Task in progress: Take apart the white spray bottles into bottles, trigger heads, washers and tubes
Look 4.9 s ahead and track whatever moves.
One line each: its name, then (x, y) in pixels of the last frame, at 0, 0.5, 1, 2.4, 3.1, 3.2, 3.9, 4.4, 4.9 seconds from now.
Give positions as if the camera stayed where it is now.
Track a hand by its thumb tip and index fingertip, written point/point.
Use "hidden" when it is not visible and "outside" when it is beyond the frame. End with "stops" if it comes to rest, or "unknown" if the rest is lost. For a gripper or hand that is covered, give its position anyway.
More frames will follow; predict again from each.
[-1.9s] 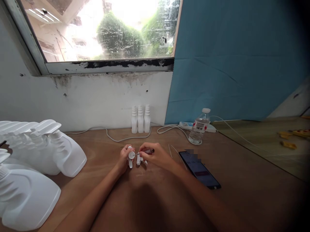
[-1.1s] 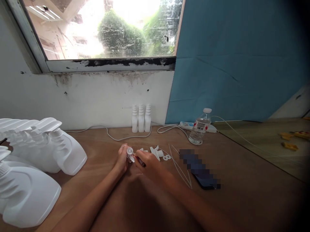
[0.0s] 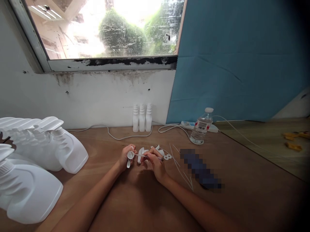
clear-handled screwdriver: (151, 157) (149, 156) (151, 156) (156, 168) (178, 164) (176, 165) (159, 154) (173, 139) (188, 130)
white trigger head: (130, 157) (132, 160) (133, 159) (128, 149) (129, 151) stops
white ring washer: (130, 155) (133, 158) (135, 159) (139, 173) (167, 160) hidden hidden hidden hidden
white plastic bottle: (72, 152) (72, 152) (72, 152) (72, 152) (72, 152) (72, 152) (82, 162) (142, 176) (147, 182)
white trigger head: (50, 124) (50, 124) (50, 124) (50, 124) (50, 124) (50, 124) (94, 128) (161, 126) (166, 116)
left hand: (134, 150)/(133, 149) (138, 152)/(136, 151) (137, 151)/(135, 152) (132, 146)/(132, 145) (115, 129)/(116, 125) (95, 121)/(93, 114) (92, 127)/(90, 118) (148, 159)/(138, 132) (163, 187)/(151, 175)
right hand: (148, 154)/(147, 159) (148, 153)/(149, 158) (152, 153)/(154, 157) (150, 165)/(153, 171) (170, 158)/(173, 165) (169, 159)/(171, 166) (147, 148)/(147, 156) (147, 136)/(152, 137) (166, 129)/(157, 129)

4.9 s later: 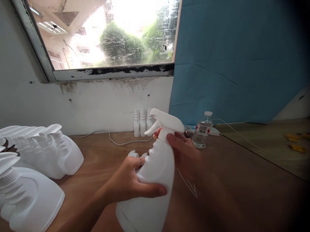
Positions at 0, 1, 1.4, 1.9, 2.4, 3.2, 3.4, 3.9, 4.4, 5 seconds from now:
clear-handled screwdriver: (186, 135) (190, 132) (224, 119) (244, 119) (243, 115) (165, 157) (173, 142) (184, 133) (183, 140) (170, 151)
white plastic bottle: (150, 187) (124, 138) (120, 131) (128, 124) (130, 123) (128, 121) stops
white trigger head: (166, 122) (211, 103) (284, 75) (260, 80) (228, 95) (138, 135) (125, 129) (118, 128) (130, 136) (138, 141)
thin plastic tube: hidden (172, 136) (202, 143) (206, 145) (211, 151) (173, 173) (181, 170) (184, 172) stops
white ring washer: hidden hidden hidden hidden hidden hidden hidden (120, 127) (131, 136) (140, 141)
right hand: (166, 134)/(158, 134) (213, 114)/(190, 113) (291, 92)/(254, 93) (257, 97)/(232, 97) (231, 102)/(215, 106) (151, 137)/(148, 144) (162, 131)/(160, 135) (175, 128)/(178, 131) (172, 131)/(167, 136) (155, 143)/(157, 149)

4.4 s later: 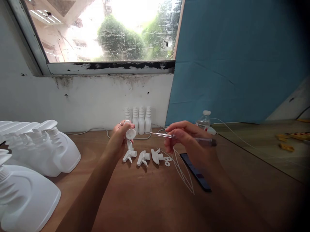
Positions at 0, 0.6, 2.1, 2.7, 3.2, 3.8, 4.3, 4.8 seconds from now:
clear-handled screwdriver: (186, 139) (171, 149) (170, 156) (169, 157) (167, 161) (167, 163) (175, 148) (180, 137)
white trigger head: (130, 134) (138, 139) (137, 137) (135, 137) (137, 137) (138, 136) (130, 136) (122, 163)
white ring washer: (131, 134) (140, 139) (138, 135) (135, 133) (136, 134) (138, 133) hidden hidden
left hand: (135, 126)/(131, 128) (143, 131)/(138, 133) (138, 126)/(135, 131) (137, 125)/(135, 132) (139, 127)/(139, 133) (138, 125)/(136, 131) (136, 137)/(132, 139) (132, 164)/(130, 162)
right hand: (176, 128)/(169, 134) (157, 141)/(159, 147) (157, 141)/(151, 154) (157, 142)/(149, 152) (158, 148)/(149, 155) (155, 151)/(148, 156) unknown

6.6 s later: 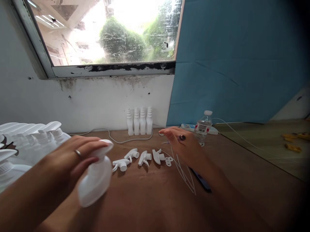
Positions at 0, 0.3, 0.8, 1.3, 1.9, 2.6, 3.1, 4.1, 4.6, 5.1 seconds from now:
clear-handled screwdriver: (181, 138) (178, 159) (187, 138) (196, 136) (198, 135) (195, 134) (229, 125) (223, 129) (175, 149) (176, 138)
white plastic bottle: (95, 180) (169, 198) (149, 171) (161, 147) (151, 165) (131, 197) (118, 126) (125, 122) stops
white trigger head: (102, 148) (151, 152) (167, 127) (178, 120) (186, 127) (233, 109) (289, 85) (230, 96) (151, 127) (118, 120)
thin plastic tube: hidden hidden hidden hidden hidden (197, 141) (199, 146) (205, 156) (190, 188) (187, 166)
left hand: (94, 156)/(105, 146) (136, 160)/(158, 150) (155, 150)/(146, 123) (165, 162)/(154, 148) (168, 177)/(155, 157) (128, 212)/(144, 186) (117, 122)/(109, 118) (124, 116)/(122, 117) (157, 128)/(154, 115) (115, 110)/(122, 108)
right hand: (163, 131)/(159, 138) (158, 158)/(156, 163) (161, 137)/(164, 134) (171, 128)/(171, 126) (177, 135)/(170, 130) (227, 113)/(219, 103) (283, 92)/(266, 86) (218, 106)/(208, 111) (163, 132)/(163, 142) (168, 136)/(166, 135)

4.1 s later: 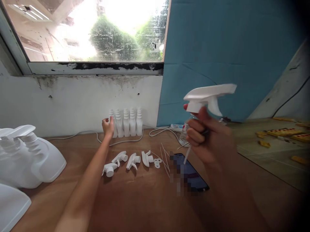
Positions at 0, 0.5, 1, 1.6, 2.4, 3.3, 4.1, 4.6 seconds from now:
clear-handled screwdriver: (203, 131) (158, 153) (163, 140) (172, 129) (150, 156) (148, 164) (155, 163) (167, 149)
white trigger head: (207, 98) (124, 135) (73, 130) hidden (111, 135) hidden (102, 140) (115, 143)
thin plastic tube: (186, 160) (170, 197) (173, 168) (170, 170) hidden hidden hidden hidden
white ring washer: hidden hidden (98, 134) (112, 136) (127, 139) hidden (123, 140) (129, 145)
left hand: (112, 117)/(110, 118) (139, 131)/(137, 117) (90, 112)/(100, 109) (106, 114)/(104, 119) (131, 128)/(124, 128) unknown
right hand: (198, 107)/(189, 113) (145, 135)/(146, 145) (155, 137)/(154, 137) (162, 122)/(160, 129) (141, 153)/(135, 148) (138, 157)/(130, 154) (140, 156)/(135, 158) (153, 148)/(151, 152)

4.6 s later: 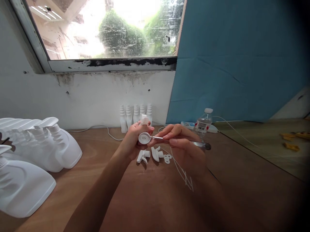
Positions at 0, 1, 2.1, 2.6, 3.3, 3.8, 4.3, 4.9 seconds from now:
clear-handled screwdriver: (186, 142) (170, 134) (196, 128) (204, 127) (208, 127) (204, 126) (185, 137) (208, 124)
white trigger head: (144, 131) (140, 127) (137, 159) (138, 163) (136, 168) (136, 168) (136, 168) hidden
white ring washer: (144, 138) (156, 134) (166, 158) (166, 158) (166, 158) (166, 158) hidden hidden
white spray bottle with trigger: (65, 146) (65, 146) (65, 146) (65, 146) (65, 146) (76, 145) (162, 177) (167, 151)
left hand: (154, 129)/(147, 128) (150, 128)/(142, 128) (132, 168)/(135, 160) (131, 163)/(138, 156) (67, 117)/(53, 118) (71, 117)/(71, 110) (157, 124)/(154, 122) (183, 158)/(172, 148)
right hand: (171, 140)/(170, 144) (171, 130)/(172, 132) (190, 127)/(191, 132) (195, 126)/(198, 131) (197, 126)/(200, 131) (188, 121)/(186, 126) (161, 146)/(167, 136) (179, 121)/(183, 117)

